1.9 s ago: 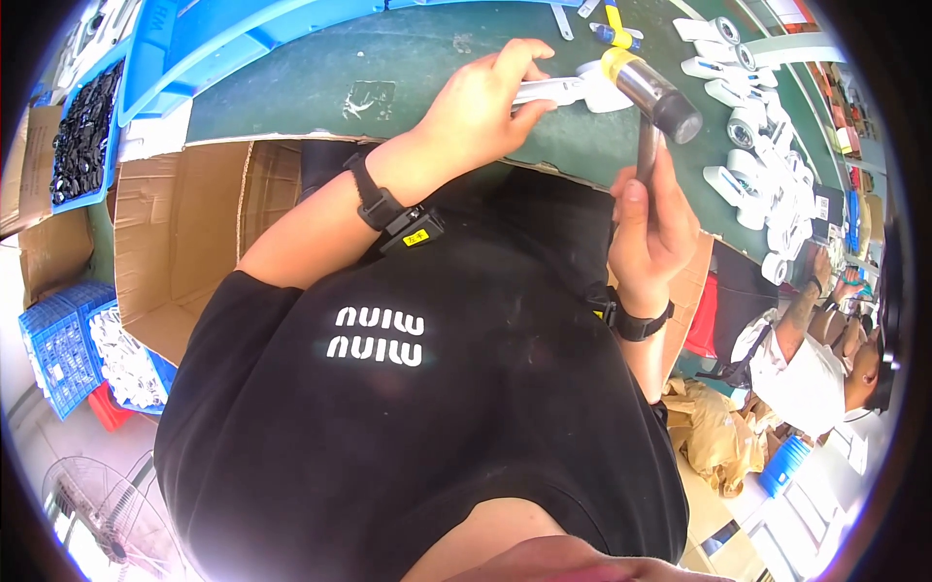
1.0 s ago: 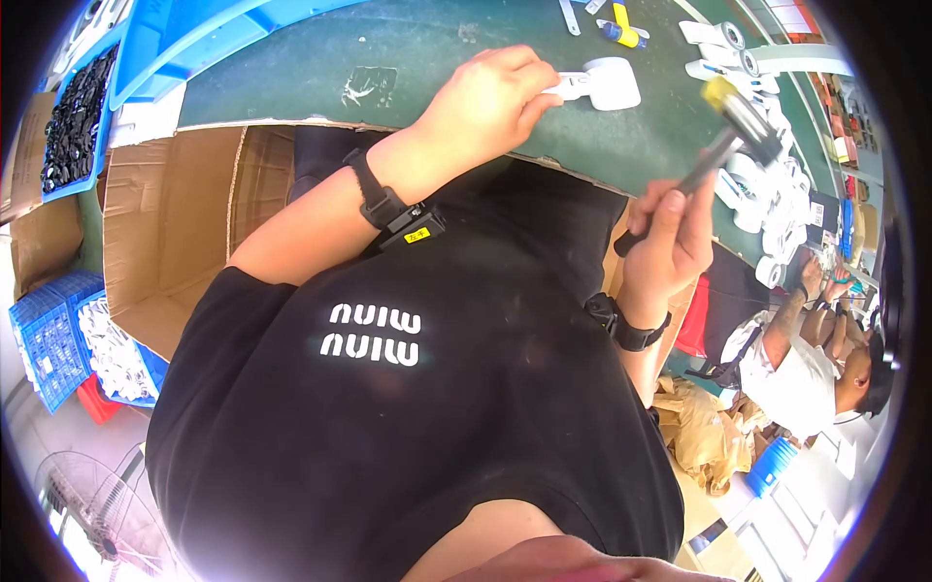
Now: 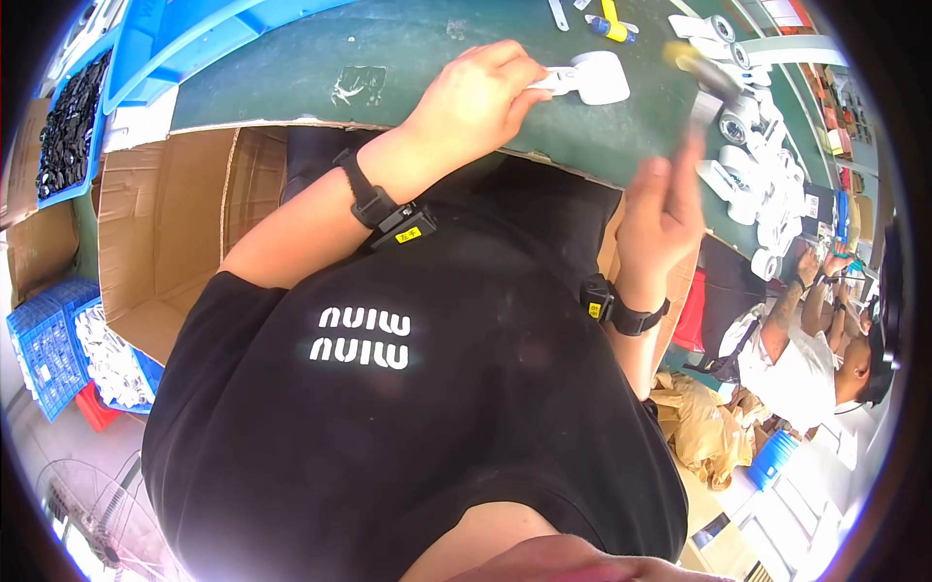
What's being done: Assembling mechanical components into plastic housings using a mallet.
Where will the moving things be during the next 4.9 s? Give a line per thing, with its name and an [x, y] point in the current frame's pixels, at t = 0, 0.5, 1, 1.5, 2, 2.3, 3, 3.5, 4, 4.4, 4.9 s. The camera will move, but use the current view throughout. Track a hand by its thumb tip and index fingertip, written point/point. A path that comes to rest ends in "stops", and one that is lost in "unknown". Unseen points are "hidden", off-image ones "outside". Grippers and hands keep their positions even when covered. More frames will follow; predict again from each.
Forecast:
mallet with yellow and black head: [700, 116] [654, 110] [661, 145] [566, 130] [650, 112] [644, 103] [643, 113] [643, 110] [639, 132] [640, 126] [652, 122]
white plastic housing with round head: [574, 80] [572, 80] [566, 80] [578, 80] [505, 8] [481, 72] stops
large blue bin of gray strips: [204, 26] [204, 26] [204, 26] [204, 26] [204, 26] [204, 26] outside outside stops
left hand: [540, 93]/[537, 78] [542, 95]/[538, 74] [520, 91]/[524, 43] [506, 99]/[500, 42] [514, 32]/outside [559, 50]/[580, 34] outside outside outside outside outside
right hand: [640, 156]/[663, 119] [621, 168]/[641, 128] [629, 177]/[650, 139] [568, 167]/[573, 120] [630, 148]/[637, 109] [633, 138]/[635, 103] [613, 143]/[612, 115] [612, 142]/[611, 114] [605, 155]/[604, 130] [606, 152]/[603, 127] [613, 145]/[610, 122]

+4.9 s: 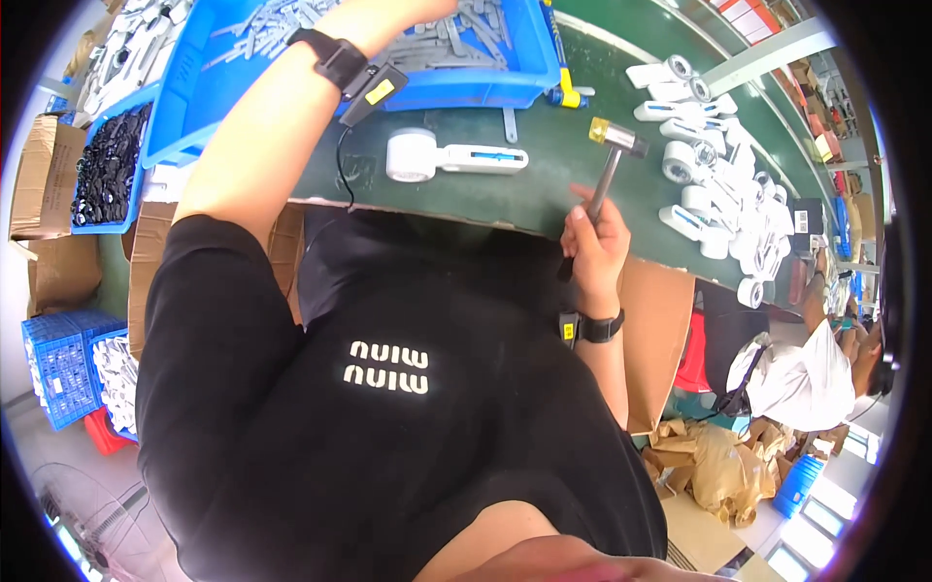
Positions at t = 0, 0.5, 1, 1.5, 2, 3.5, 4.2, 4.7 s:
mallet with yellow and black head: [606, 178] [608, 175] [610, 174] [612, 178] [610, 176] [538, 148] [594, 143] [554, 118]
flat gray cover strip: hidden hidden hidden hidden [598, 19] [522, 216] [541, 206] [486, 158]
left hand: outside [437, 0]/[431, 2] [420, 17]/[417, 12] outside [555, 11]/[566, 5] [495, 169]/[504, 157] [490, 167]/[508, 139] [469, 169]/[470, 131]
right hand: [572, 205]/[569, 185] [575, 205]/[572, 183] [577, 204]/[573, 184] [578, 206]/[576, 185] [575, 204]/[569, 190] [527, 194]/[518, 159] [553, 178]/[554, 179] [526, 151]/[529, 156]

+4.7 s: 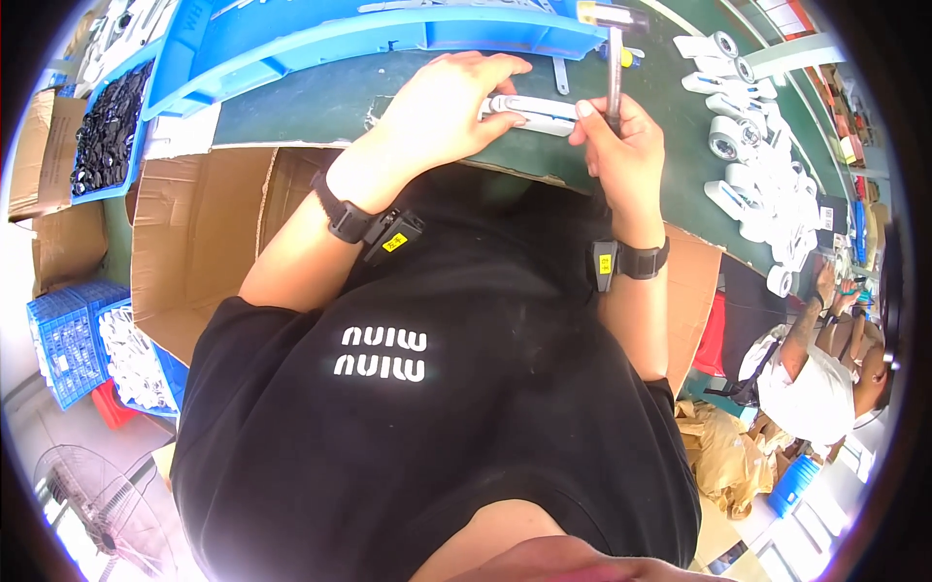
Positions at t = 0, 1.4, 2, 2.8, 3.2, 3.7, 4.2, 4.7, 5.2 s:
mallet with yellow and black head: [615, 73] [600, 91] [649, 150] [645, 159] [623, 141] [608, 140] [610, 130] [585, 124] [717, 116]
white plastic housing with round head: [492, 112] [498, 109] [499, 112] [566, 116] [562, 116] [562, 117] [558, 116] [561, 116] [517, 118]
flat gray cover strip: [539, 106] [553, 116] [557, 117] [541, 108] [539, 109] [541, 111] [524, 111] [519, 111] [486, 111]
left hand: [520, 117]/[524, 75] [525, 124]/[540, 117] [531, 122]/[538, 117] [528, 125]/[531, 111] [526, 125]/[532, 113] [528, 123]/[533, 112] [535, 125]/[527, 81] [534, 127]/[523, 72] [463, 120]/[470, 100]
right hand: [583, 104]/[584, 109] [602, 139]/[606, 105] [626, 194]/[633, 154] [639, 199]/[646, 159] [626, 192]/[635, 153] [620, 185]/[629, 143] [598, 188]/[605, 144] [600, 189]/[605, 148] [680, 130]/[700, 112]

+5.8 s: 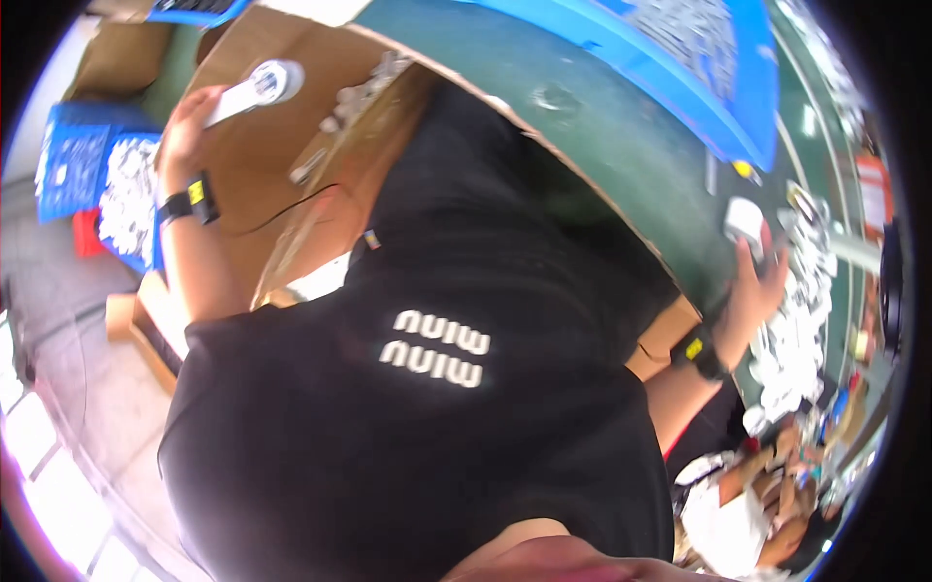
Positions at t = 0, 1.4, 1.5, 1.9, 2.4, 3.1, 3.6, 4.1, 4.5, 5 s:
mallet with yellow and black head: [776, 236] [753, 244] [757, 247] [754, 271] [763, 276] [771, 256] [748, 228] [734, 228] [724, 224] [724, 228]
white plastic housing with round head: [746, 233] [656, 193] [656, 193] [656, 193] [656, 193] [664, 198] [657, 189] [656, 197] [655, 198] [647, 189]
flat gray cover strip: hidden hidden hidden hidden hidden [711, 234] [688, 211] [682, 219] [682, 219] [687, 228]
left hand: [218, 92]/[228, 90] [683, 9]/[681, 11] [683, 10]/[679, 12] [654, 9]/outside [677, 11]/[672, 12] [680, 225]/[703, 216] [670, 214]/[690, 186] [667, 216]/[672, 202] [670, 214]/[672, 200] [672, 222]/[678, 215]
right hand: [744, 235]/[773, 227] [706, 246]/[721, 228] [709, 250]/[724, 232] [715, 266]/[730, 247] [726, 265]/[735, 246] [728, 243]/[730, 231] [710, 228]/[708, 221] [695, 235]/[693, 230] stops

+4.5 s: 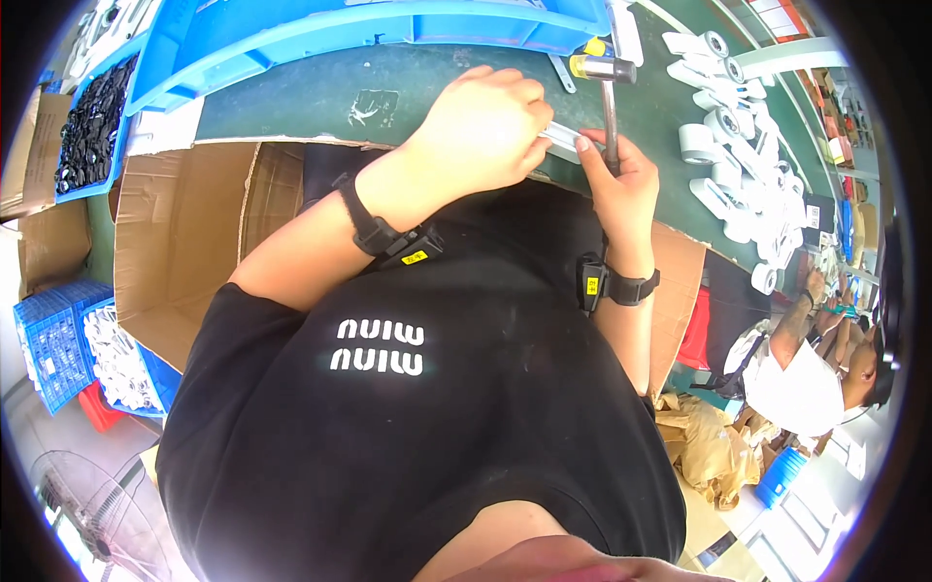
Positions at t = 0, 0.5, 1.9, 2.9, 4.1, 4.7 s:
mallet with yellow and black head: [609, 113] [611, 117] [648, 200] [649, 150] [580, 124] [541, 122]
white plastic housing with round head: [527, 129] [516, 126] [517, 129] [530, 96] stops
flat gray cover strip: [559, 134] [569, 139] [584, 150] [503, 91] [501, 94] [483, 95]
left hand: [539, 136]/[533, 123] [547, 142]/[550, 133] [567, 150]/[580, 132] [476, 108]/[493, 92] [474, 107]/[493, 92] [488, 112]/[487, 75]
right hand: [580, 140]/[582, 137] [580, 142]/[584, 139] [635, 231]/[652, 193] [625, 187]/[641, 140] [588, 170]/[596, 126] [586, 171]/[597, 127]

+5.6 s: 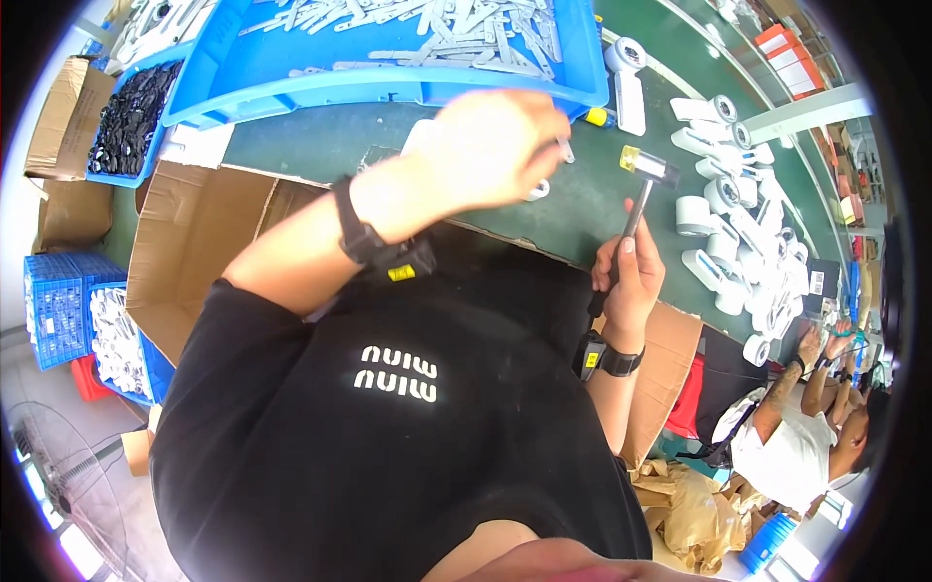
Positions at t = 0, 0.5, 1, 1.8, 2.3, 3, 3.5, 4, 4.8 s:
mallet with yellow and black head: [638, 207] [640, 212] [642, 205] [610, 153] [588, 136] [574, 144] [561, 144] [562, 151] [638, 253]
white plastic housing with round head: [473, 163] [473, 163] [473, 163] [473, 163] [454, 165] [467, 166] stops
flat gray cover strip: hidden hidden hidden [531, 170] [510, 168] [512, 174] [524, 176] stops
left hand: [552, 153]/[556, 130] [503, 11]/[505, 13] [521, 20]/[528, 13] [497, 155]/[501, 126] [482, 173]/[488, 137] [481, 172]/[478, 161] [507, 185]/[507, 172] [508, 183]/[500, 182] [505, 178]/[501, 178]
right hand: [626, 234]/[625, 199] [617, 236]/[617, 204] [624, 232]/[618, 202] [577, 194]/[569, 171] [551, 170]/[552, 176] [543, 177]/[549, 180] [539, 175]/[547, 178] [539, 178]/[549, 178] [601, 270]/[616, 238]

